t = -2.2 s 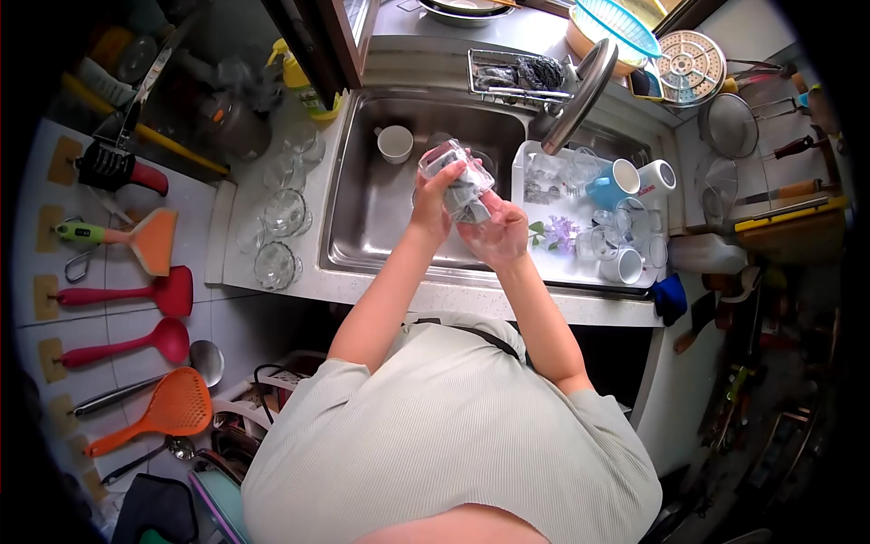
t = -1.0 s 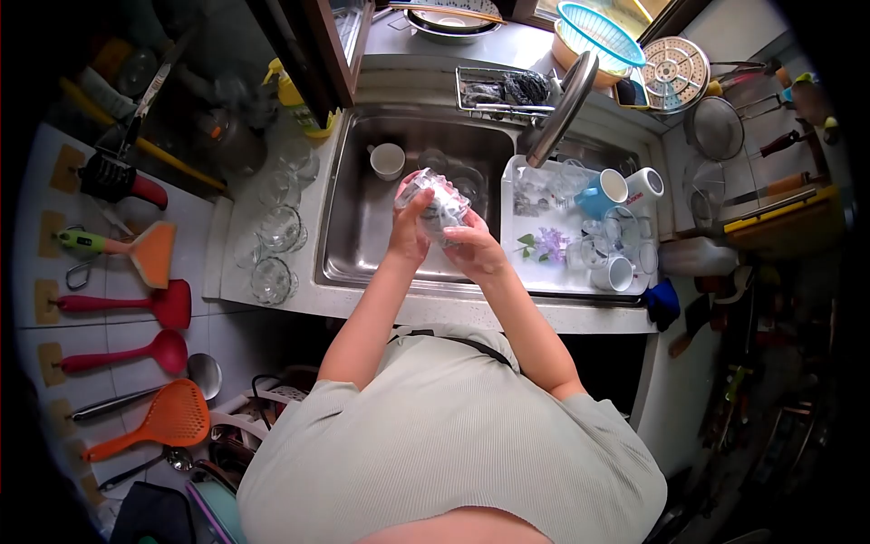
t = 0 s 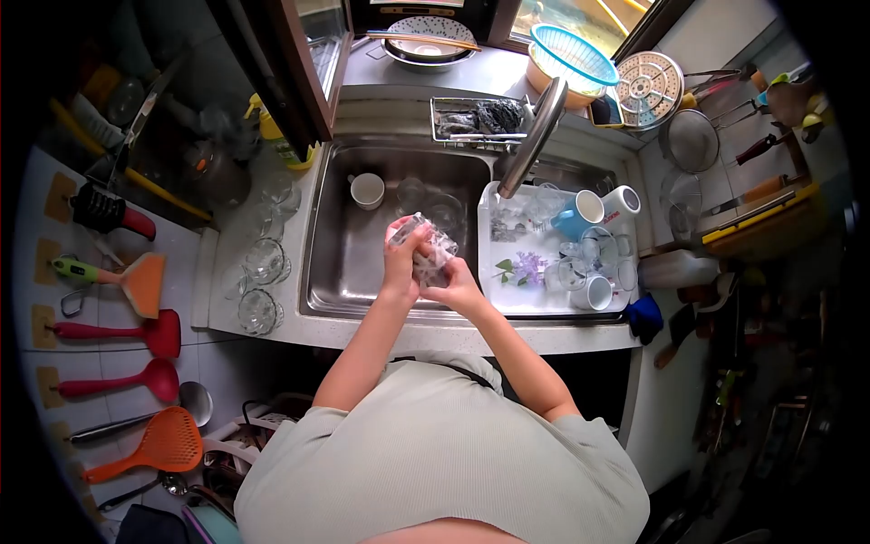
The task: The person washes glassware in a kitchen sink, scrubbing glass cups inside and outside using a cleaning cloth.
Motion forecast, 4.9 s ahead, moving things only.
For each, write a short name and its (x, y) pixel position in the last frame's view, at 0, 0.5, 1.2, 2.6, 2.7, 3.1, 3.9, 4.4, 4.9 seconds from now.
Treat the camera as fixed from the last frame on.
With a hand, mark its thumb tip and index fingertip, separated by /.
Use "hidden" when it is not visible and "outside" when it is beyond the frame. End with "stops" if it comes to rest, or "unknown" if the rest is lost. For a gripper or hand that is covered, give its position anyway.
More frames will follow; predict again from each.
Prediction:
clear glass tumbler: (420, 242) (424, 228) (411, 229) (437, 224) (437, 229) (418, 227) (399, 230) (395, 233) (424, 256)
grey cleaning cloth: (431, 261) (428, 236) (417, 245) (448, 241) (445, 239) (438, 254) (406, 265) (437, 234) (448, 242)
left hand: (426, 227)/(413, 218) (416, 231)/(417, 211) (401, 230)/(401, 204) (442, 226)/(432, 201) (436, 222)/(432, 207) (406, 224)/(422, 199) (372, 210)/(391, 205) (428, 239)/(385, 198) (427, 290)/(438, 237)
right hand: (425, 294)/(416, 250) (439, 248)/(426, 230) (404, 289)/(401, 247) (451, 241)/(439, 223) (427, 263)/(421, 244) (464, 242)/(431, 230) (416, 278)/(409, 238) (449, 213)/(426, 213) (432, 250)/(425, 238)

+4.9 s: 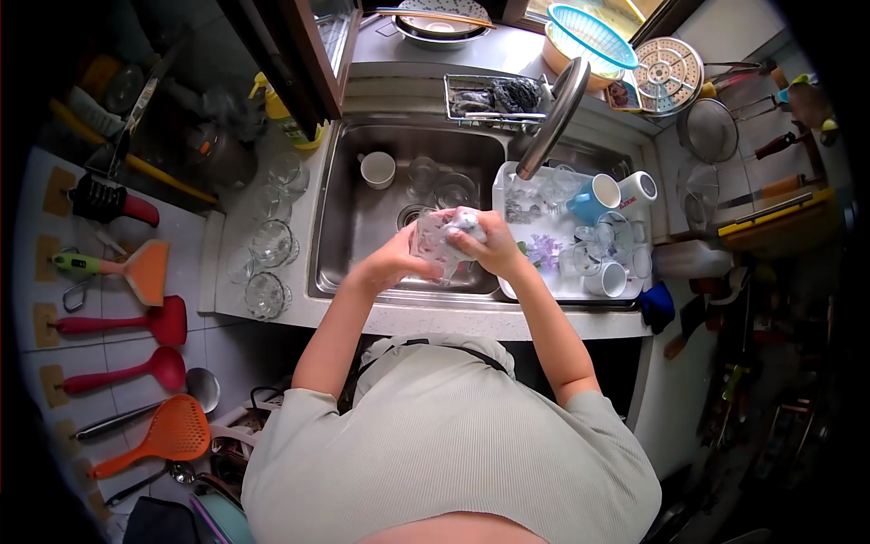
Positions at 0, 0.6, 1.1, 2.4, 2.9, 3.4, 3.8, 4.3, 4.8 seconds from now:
clear glass tumbler: (439, 238) (430, 218) (443, 230) (445, 230) (425, 231) (434, 228) (447, 239) (432, 234) (438, 219)
grey cleaning cloth: (465, 224) (441, 212) (467, 212) (477, 199) (452, 218) (463, 211) (466, 208) (455, 205) (462, 224)
left hand: (442, 275)/(453, 218) (451, 239)/(432, 197) (460, 256)/(450, 213) (455, 245)/(460, 222) (401, 229)/(449, 221) (408, 210)/(460, 218) (454, 256)/(464, 231) (450, 248)/(444, 205) (428, 215)/(435, 205)
right hand: (448, 232)/(440, 220) (426, 213)/(433, 209) (457, 211)/(460, 207) (453, 184)/(454, 209) (441, 176)/(437, 209) (460, 178)/(450, 204) (446, 197)/(451, 217) (434, 193)/(439, 214) (450, 209)/(457, 221)

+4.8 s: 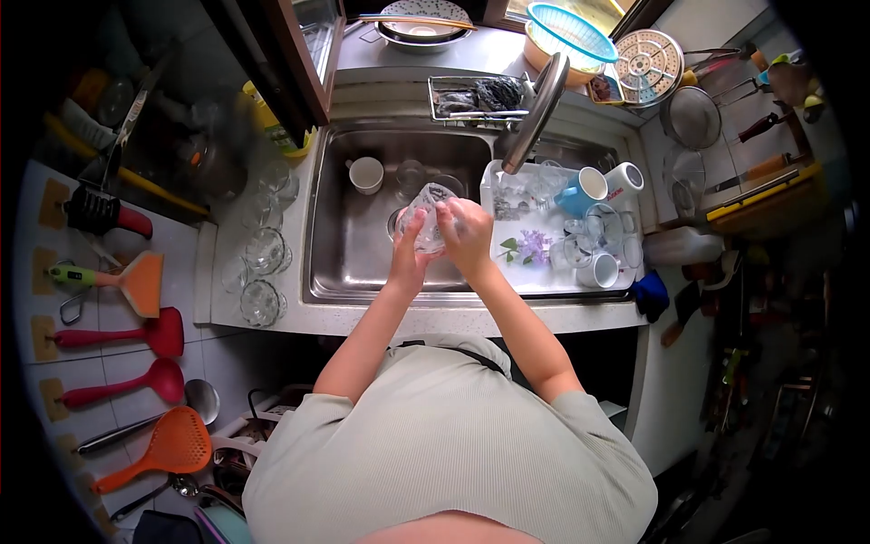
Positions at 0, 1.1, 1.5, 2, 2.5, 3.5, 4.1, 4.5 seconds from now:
clear glass tumbler: (428, 218) (404, 234) (407, 239) (401, 220) (392, 206) (413, 203) (417, 195) (439, 197)
grey cleaning cloth: (451, 220) (408, 233) (411, 241) (405, 226) (399, 221) (429, 223) (438, 221) (448, 223)
left hand: (417, 213)/(424, 204) (387, 210)/(409, 212) (391, 208)/(402, 215) (381, 189)/(386, 194) (377, 185)/(380, 184) (416, 190)/(404, 174) (428, 190)/(406, 164) (442, 177)/(415, 160)
right hand: (439, 206)/(446, 218) (415, 247)/(402, 235) (416, 264)/(412, 257) (386, 262)/(401, 235) (439, 190)/(389, 209) (491, 204)/(431, 191) (503, 203)/(434, 189) (466, 241)/(433, 201)

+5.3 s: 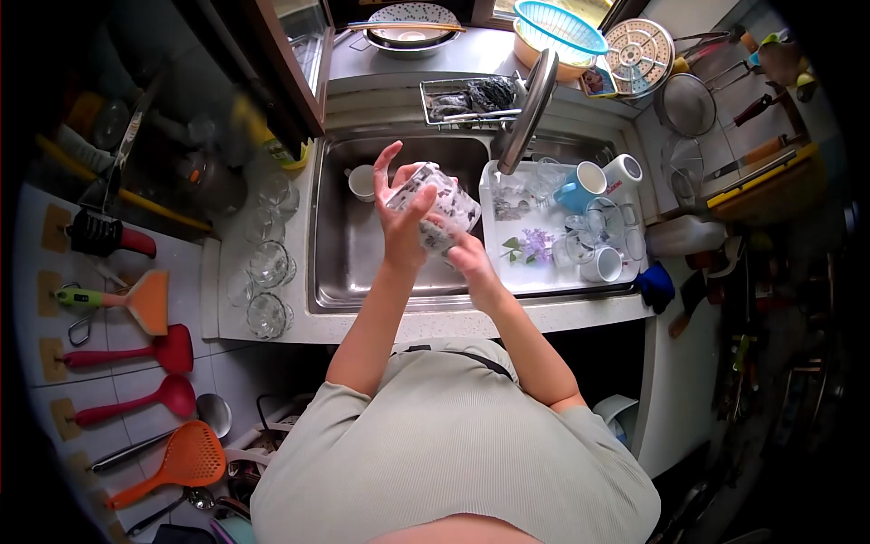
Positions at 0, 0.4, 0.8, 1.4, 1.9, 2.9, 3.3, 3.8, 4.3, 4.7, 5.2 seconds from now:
clear glass tumbler: (434, 201) (425, 222) (413, 222) (408, 220) (457, 246) (445, 248) (453, 252) (452, 254) (452, 236) (464, 237) (480, 239)
grey cleaning cloth: (439, 226) (430, 240) (430, 254) (448, 246) (479, 234) (464, 219) (468, 228) (474, 222) (485, 217) (479, 218) (498, 231)
left hand: (434, 191)/(403, 147) (417, 191)/(399, 187) (412, 202)/(389, 189) (436, 213)/(391, 197) (430, 246)/(456, 230) (446, 249)/(464, 237) (443, 242)/(463, 240) (427, 240)/(468, 249) (456, 225)/(448, 211) (490, 255)/(456, 219) (504, 269)/(479, 226)
right hand: (452, 248)/(421, 217) (422, 272)/(426, 227) (459, 242)/(420, 231) (460, 235)/(442, 226) (481, 217)/(476, 231) (446, 215)/(449, 231) (457, 220)/(461, 233) (462, 215)/(462, 229) (477, 242)/(489, 202) (499, 245)/(484, 207) (517, 241)/(500, 214)

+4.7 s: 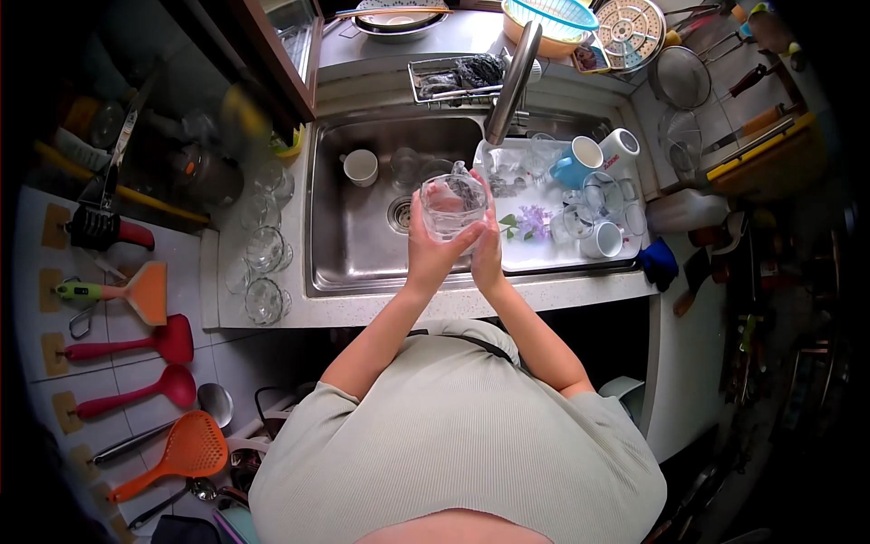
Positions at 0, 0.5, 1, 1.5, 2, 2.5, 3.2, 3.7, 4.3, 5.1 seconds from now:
clear glass tumbler: (453, 207) (471, 211) (511, 202) (526, 193) (539, 185) (543, 186) stops
grey cleaning cloth: (468, 188) (489, 202) (539, 195) (553, 186) (564, 179) (567, 175) (485, 203) (425, 233) (435, 226) (431, 219)
left hand: (480, 225)/(444, 190) (497, 240)/(470, 198) (517, 229)/(505, 184) (534, 215)/(520, 180) (541, 198)/(530, 170) (545, 199)/(535, 169) (459, 220)/(454, 202) (411, 237)/(405, 225) (420, 208)/(417, 203) (421, 193)/(422, 197)
right hand: (488, 214)/(473, 177) (508, 211)/(490, 186) (533, 204)/(543, 183) (547, 192)/(556, 177) (555, 187)/(579, 174) (558, 184)/(584, 171) (489, 213)/(490, 192) (436, 219)/(428, 215) (439, 210)/(443, 210) (438, 205)/(429, 210)

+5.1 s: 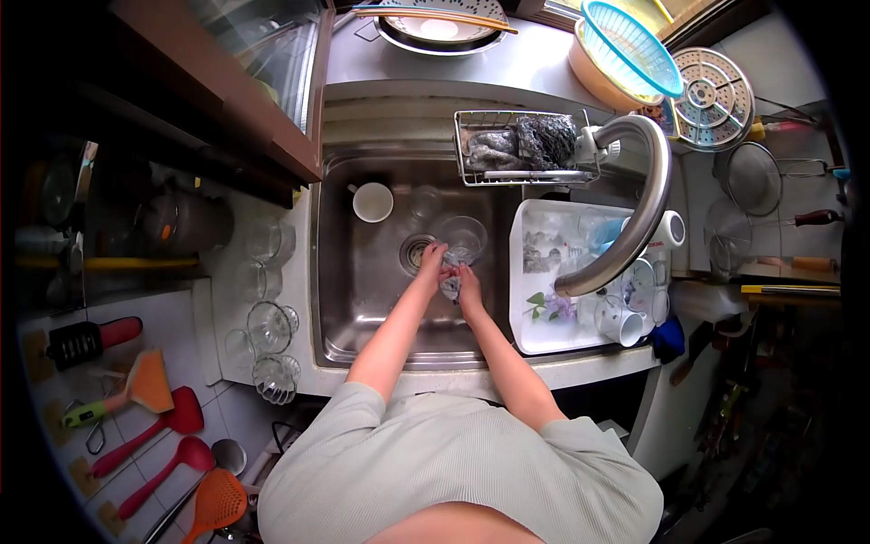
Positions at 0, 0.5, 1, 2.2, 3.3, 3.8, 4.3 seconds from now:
grey cleaning cloth: (451, 279) (449, 247) (448, 256) (453, 363) (457, 341) (446, 338) (453, 349)
clear glass mug with handle: (462, 238) (452, 208) (444, 212) (449, 327) (472, 308) (470, 316) (467, 320)
left hand: (443, 246)/(442, 245) (450, 224)/(464, 218) (451, 229)/(465, 215) (432, 309)/(456, 310) (442, 269)/(457, 281) (407, 272)/(427, 301) (401, 283)/(429, 312)
right hand: (461, 265)/(450, 265) (440, 251)/(446, 249) (433, 268)/(443, 264) (463, 374)/(458, 353) (440, 347)/(444, 325) (437, 371)/(435, 332) (439, 374)/(427, 325)

